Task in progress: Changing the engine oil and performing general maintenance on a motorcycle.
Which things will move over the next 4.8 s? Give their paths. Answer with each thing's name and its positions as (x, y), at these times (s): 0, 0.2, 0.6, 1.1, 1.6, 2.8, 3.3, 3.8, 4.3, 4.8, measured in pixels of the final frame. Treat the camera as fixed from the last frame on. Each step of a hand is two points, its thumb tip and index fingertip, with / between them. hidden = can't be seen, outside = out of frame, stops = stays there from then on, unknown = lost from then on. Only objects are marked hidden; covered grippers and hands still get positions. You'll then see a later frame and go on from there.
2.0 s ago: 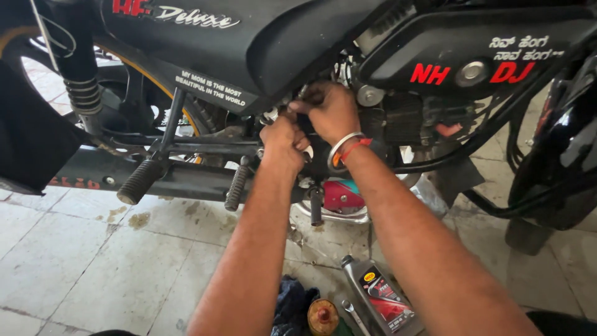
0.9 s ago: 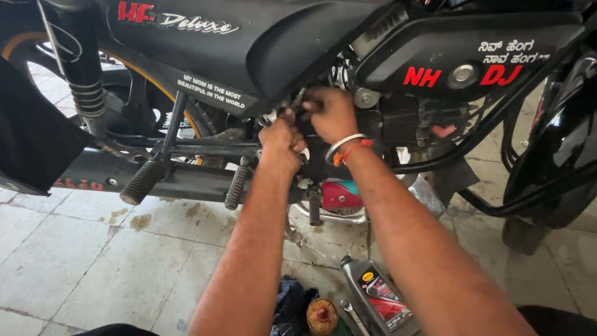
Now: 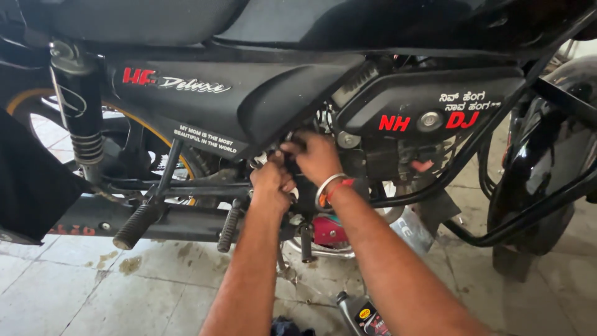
small open-end wrench: (259, 161) (259, 161) (262, 161) (259, 160) (260, 162) (256, 189) (251, 188) (250, 187) (251, 192) (249, 184)
left hand: (279, 153)/(279, 161) (279, 154)/(280, 161) (281, 155)/(279, 162) (279, 155)/(280, 161) (279, 154)/(279, 161) (269, 172)/(276, 169) (269, 172)/(272, 173) (267, 171)/(269, 175) (269, 175)/(272, 178) (268, 165)/(268, 182)
right hand: (285, 148)/(290, 139) (288, 148)/(289, 139) (286, 146)/(290, 140) (290, 148)/(293, 136) (290, 148)/(296, 135) (278, 168)/(274, 156) (278, 166)/(275, 157) (278, 165)/(276, 158) stops

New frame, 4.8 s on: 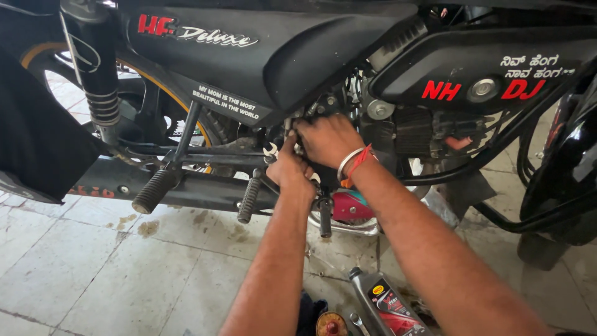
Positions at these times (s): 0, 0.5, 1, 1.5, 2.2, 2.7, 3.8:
small open-end wrench: (272, 154) (272, 154) (276, 147) (279, 140) (273, 138) (285, 146) outside
left hand: (293, 135)/(292, 153) (291, 135)/(295, 151) (292, 133)/(293, 144) (291, 130)/(286, 149) (296, 130)/(285, 147) (310, 140)/(293, 156) outside
right hand: (306, 138)/(304, 132) (302, 133)/(296, 125) (310, 127)/(309, 117) (318, 132)/(319, 123) (326, 129)/(328, 122) (359, 137)/(359, 139) outside

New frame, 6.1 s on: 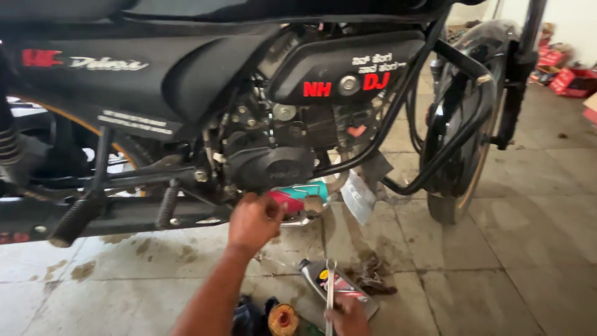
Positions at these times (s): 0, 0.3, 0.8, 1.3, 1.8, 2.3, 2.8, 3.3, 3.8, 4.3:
long ring spanner: (330, 297) (364, 251) (298, 205) (299, 195) (299, 193) (294, 191) (323, 173) (340, 169) (339, 160) (337, 164)
orange-red spark plug cap: (355, 131) (355, 131) (354, 133) hidden hidden hidden (340, 134) (343, 134) hidden hidden
left hand: (286, 208)/(275, 213) (335, 196)/(319, 198) (314, 187)/(314, 207) (316, 189)/(315, 210) (315, 190)/(314, 209) (313, 189)/(313, 204) (334, 148)/(337, 163) (337, 133)/(347, 140) (340, 128)/(348, 137) (336, 129)/(339, 140)
right hand: (326, 318)/(325, 320) (350, 250)/(348, 255) (354, 157)/(353, 136) (348, 134)/(355, 125) (351, 137)/(357, 131) (355, 144)/(360, 139) (347, 139)/(357, 132) (351, 136)/(354, 125) stops

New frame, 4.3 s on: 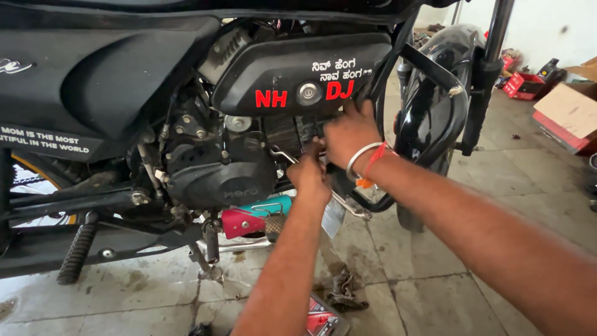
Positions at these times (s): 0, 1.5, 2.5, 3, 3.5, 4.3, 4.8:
long ring spanner: (321, 181) (313, 192) (251, 179) (284, 197) (292, 182) (276, 171) (283, 176)
left hand: (316, 138)/(319, 149) (307, 149)/(314, 160) (185, 144)/(232, 143) (296, 218)/(301, 174) (284, 199)/(276, 217) (260, 184)/(264, 203) (251, 184)/(271, 209)
right hand: (330, 145)/(337, 136) (353, 161)/(358, 148) (295, 220)/(290, 203) (296, 162)/(275, 166) (304, 162)/(294, 167) (295, 149)/(283, 156) (293, 65)/(325, 107)

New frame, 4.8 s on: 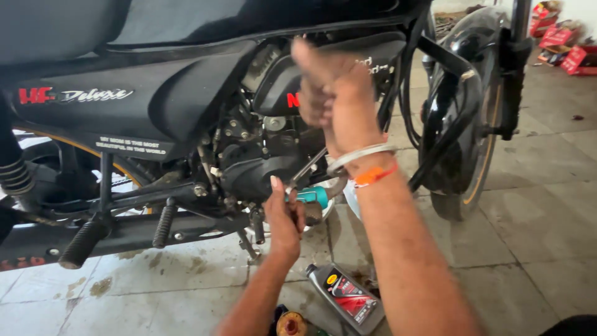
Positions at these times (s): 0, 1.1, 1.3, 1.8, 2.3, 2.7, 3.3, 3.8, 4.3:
long ring spanner: (306, 170) (296, 167) (296, 168) (293, 170) (295, 185) (308, 164) (308, 163) (305, 177) (292, 168)
left hand: (276, 179)/(296, 202) (277, 177)/(286, 199) (278, 180)/(286, 201) (270, 180)/(279, 204) (270, 190)/(291, 206) (264, 191)/(293, 194) (264, 198)/(293, 209) (287, 193)/(290, 213) (272, 172)/(281, 194)
right hand: (300, 62)/(335, 99) (300, 141)/(311, 147) (306, 145)/(317, 144) (302, 136)/(315, 145) (234, 115)/(255, 138) (242, 166)/(254, 176) (253, 181)/(269, 192) (322, 144)/(315, 149) (325, 136)/(321, 140)

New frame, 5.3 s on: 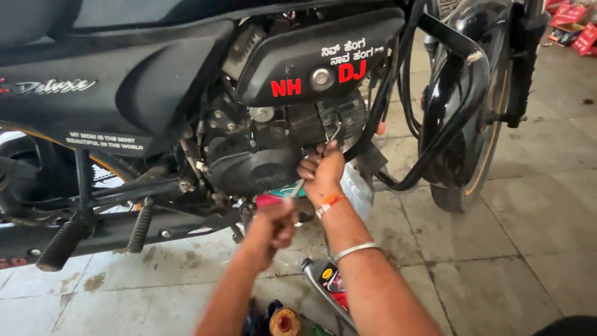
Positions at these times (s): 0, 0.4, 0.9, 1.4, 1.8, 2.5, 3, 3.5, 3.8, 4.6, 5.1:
long ring spanner: (310, 173) (291, 157) (313, 170) (294, 168) (291, 152) (318, 177) (297, 161) (310, 171) (328, 175) (331, 170) (294, 148)
left hand: (284, 200)/(291, 219) (266, 160)/(279, 184) (312, 228)/(289, 209) (309, 228)/(290, 212) (304, 235)/(293, 220) (306, 236)/(298, 216) stops
right hand: (328, 138)/(318, 150) (317, 124)/(317, 131) (323, 136)/(313, 151) (315, 135)/(306, 142) (317, 125)/(317, 131) (328, 144)/(320, 161) (322, 130)/(314, 138) (327, 138)/(318, 150) (334, 143)/(326, 159) (334, 142)/(327, 157) (319, 127)/(315, 134)

